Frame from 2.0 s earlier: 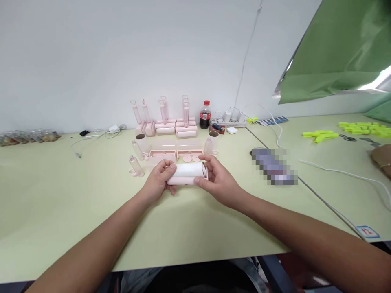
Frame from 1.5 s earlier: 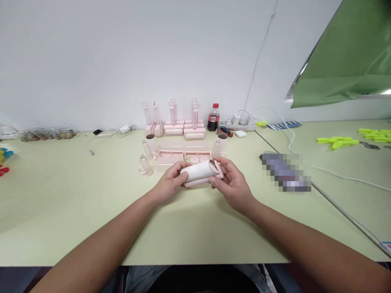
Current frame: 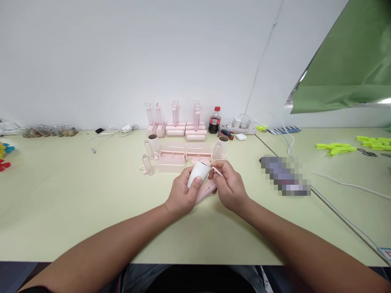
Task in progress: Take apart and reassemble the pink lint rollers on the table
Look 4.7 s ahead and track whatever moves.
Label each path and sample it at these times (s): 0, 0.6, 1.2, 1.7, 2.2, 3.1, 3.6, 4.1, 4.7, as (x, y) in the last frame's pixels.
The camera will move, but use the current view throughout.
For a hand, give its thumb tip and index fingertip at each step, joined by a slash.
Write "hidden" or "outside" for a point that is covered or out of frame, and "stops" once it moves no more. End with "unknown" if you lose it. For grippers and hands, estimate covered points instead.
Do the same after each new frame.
white lint roll: (199, 172) (193, 172) (200, 175) (199, 176) (197, 177) (198, 176) (197, 173) (193, 171) (189, 180)
pink roller frame: (206, 190) (205, 199) (205, 199) (205, 199) (205, 199) (205, 199) (205, 199) (205, 199) (208, 198)
pink round end cap: (205, 163) (203, 169) (213, 172) (214, 169) (211, 170) (211, 170) (208, 166) (198, 159) hidden
left hand: (198, 175)/(199, 169) (196, 181)/(196, 165) (203, 185)/(203, 171) (204, 188)/(202, 172) (204, 188)/(200, 172) (202, 187)/(199, 170) (204, 184)/(199, 168) (196, 176)/(191, 154) (196, 173)/(189, 164)
right hand: (216, 174)/(212, 167) (206, 179)/(204, 169) (219, 169)/(215, 173) (220, 172)/(215, 174) (212, 178)/(217, 179) (211, 178)/(209, 168) (206, 185)/(214, 157) (212, 178)/(211, 164) (213, 186)/(215, 184)

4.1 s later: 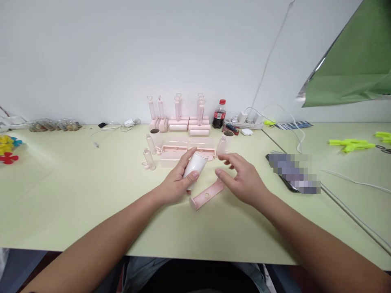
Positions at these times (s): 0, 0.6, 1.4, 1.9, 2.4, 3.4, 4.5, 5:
white lint roll: (195, 167) (192, 176) (196, 180) (204, 181) (205, 185) (202, 179) (225, 171) (223, 170)
pink roller frame: (207, 195) (211, 194) (210, 194) (209, 191) (214, 187) (208, 186) (215, 173) (213, 171)
pink round end cap: (201, 155) hidden hidden (213, 175) (212, 175) (211, 175) hidden hidden
left hand: (199, 172)/(194, 149) (199, 168)/(192, 160) (202, 169)/(201, 164) (203, 187)/(212, 167) (205, 192)/(218, 175) (205, 186)/(211, 169) (154, 152)/(144, 139) (156, 157)/(152, 157)
right hand: (215, 174)/(215, 159) (216, 182)/(219, 180) (214, 171)/(213, 180) (216, 168)/(210, 181) (213, 184)/(210, 183) (209, 179)/(205, 175) (217, 170)/(213, 172) (216, 172)/(212, 168)

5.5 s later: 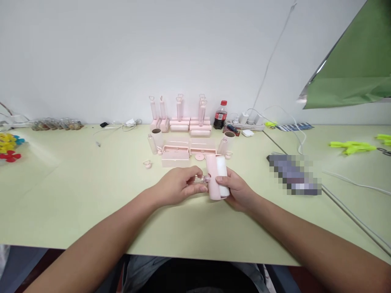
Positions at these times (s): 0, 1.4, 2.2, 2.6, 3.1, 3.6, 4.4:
white lint roll: (222, 174) (217, 177) (246, 163) (250, 167) (262, 177) (260, 172) (260, 170)
pink roller frame: (213, 177) (207, 181) (235, 170) (238, 173) (250, 182) (249, 178) (251, 178)
clear pink roller handle: (202, 179) (197, 181) (211, 172) (216, 174) (222, 180) (223, 185) (226, 184)
pink heart-shaped hanging cap: (147, 164) (147, 164) (166, 167) (175, 169) (197, 182) (201, 192) (204, 194)
left hand: (206, 187)/(200, 181) (203, 185)/(200, 183) (160, 157)/(156, 154) (178, 166)/(172, 170) (203, 181)/(196, 182) (206, 191)/(195, 202) (211, 192)/(202, 203)
right hand: (214, 179)/(211, 171) (208, 176)/(207, 170) (219, 168)/(211, 167) (216, 173)/(211, 170) (216, 181)/(208, 174) (213, 187)/(206, 184) (213, 188)/(207, 186)

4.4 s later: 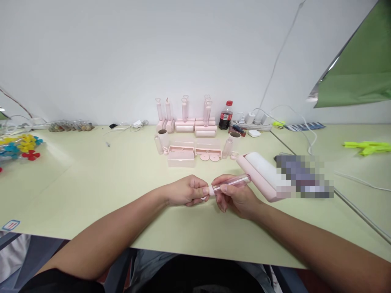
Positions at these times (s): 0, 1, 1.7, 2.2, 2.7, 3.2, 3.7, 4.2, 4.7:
white lint roll: (266, 170) (266, 168) (214, 153) (196, 169) (196, 170) (197, 169) (208, 157) (213, 139) (159, 115)
pink roller frame: (257, 178) (257, 177) (215, 163) (204, 175) (203, 178) (203, 176) (211, 166) (216, 146) (157, 109)
clear pink roller handle: (231, 183) (232, 182) (230, 185) (222, 195) (222, 196) (222, 195) (223, 190) (192, 144) (156, 88)
pink heart-shaped hanging cap: (209, 192) (211, 190) (243, 205) (243, 214) (242, 216) (243, 214) (242, 211) (187, 128) (151, 75)
clear roller cover: (181, 160) (181, 160) (186, 162) (190, 158) (195, 166) (196, 167) (206, 155) (212, 136) (159, 117)
left hand: (217, 190)/(208, 202) (217, 189)/(208, 201) (182, 168)/(184, 156) (192, 161)/(193, 152) (195, 168)/(195, 161) (199, 166)/(194, 167) (203, 175)/(208, 165) (211, 139)/(209, 135) (160, 94)/(152, 93)
right hand: (218, 187)/(212, 186) (218, 186)/(213, 186) (223, 174)/(219, 177) (212, 190)/(211, 191) (211, 190)/(212, 193) (212, 187)/(214, 192) (214, 178)/(211, 183) (226, 184)/(209, 188) (214, 193)/(205, 193)

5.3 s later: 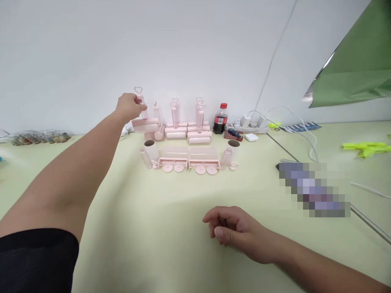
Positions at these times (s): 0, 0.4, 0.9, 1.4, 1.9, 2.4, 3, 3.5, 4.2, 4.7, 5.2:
white lint roll: (152, 150) (152, 150) (152, 150) (152, 150) (155, 136) (230, 184) (222, 190) (220, 194) stops
pink round end cap: (179, 168) (179, 168) (179, 168) (179, 168) (179, 168) hidden hidden (188, 174) (204, 187) (205, 187) (206, 184)
left hand: (147, 110)/(143, 107) (150, 109)/(147, 104) (150, 107)/(138, 95) (171, 127)/(167, 121) (161, 136)/(155, 132) (198, 185)/(192, 169) (191, 194)/(186, 184) (189, 179)/(191, 170) (204, 193)/(205, 182) (205, 194)/(208, 185) (203, 192)/(203, 172)
right hand: (214, 232)/(204, 226) (215, 232)/(204, 226) (215, 234)/(204, 227) (213, 231)/(204, 225) (210, 226)/(202, 219) (228, 181)/(223, 190) (220, 188)/(218, 195) (216, 199)/(213, 194) (215, 205)/(209, 186) stops

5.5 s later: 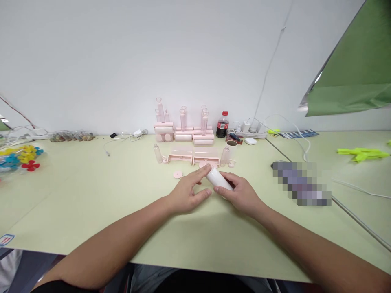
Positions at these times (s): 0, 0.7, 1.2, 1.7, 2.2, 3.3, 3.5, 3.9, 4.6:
white lint roll: (219, 180) (220, 182) (218, 173) (217, 173) (222, 168) (220, 169) (219, 170) (219, 171) (216, 175)
pink round end cap: (178, 174) (191, 173) (200, 172) (201, 174) (207, 165) (204, 168) (203, 170) (202, 171) (200, 178)
pink roller frame: (181, 158) (181, 158) (181, 158) (181, 158) (181, 158) (182, 158) (183, 159) (183, 159) (184, 177)
left hand: (208, 189)/(207, 162) (182, 173)/(181, 178) (201, 178)/(200, 167) (202, 180)/(201, 168) (201, 176)/(193, 152) (179, 166)/(175, 159) (181, 168)/(177, 162) (179, 165)/(177, 160) (188, 175)/(182, 174)
right hand: (214, 187)/(211, 175) (220, 179)/(221, 165) (227, 169)/(231, 171) (226, 169)/(230, 173) (232, 165)/(233, 166) (229, 167)/(233, 170) (228, 168)/(233, 171) (227, 168)/(233, 172) (225, 171)/(228, 173)

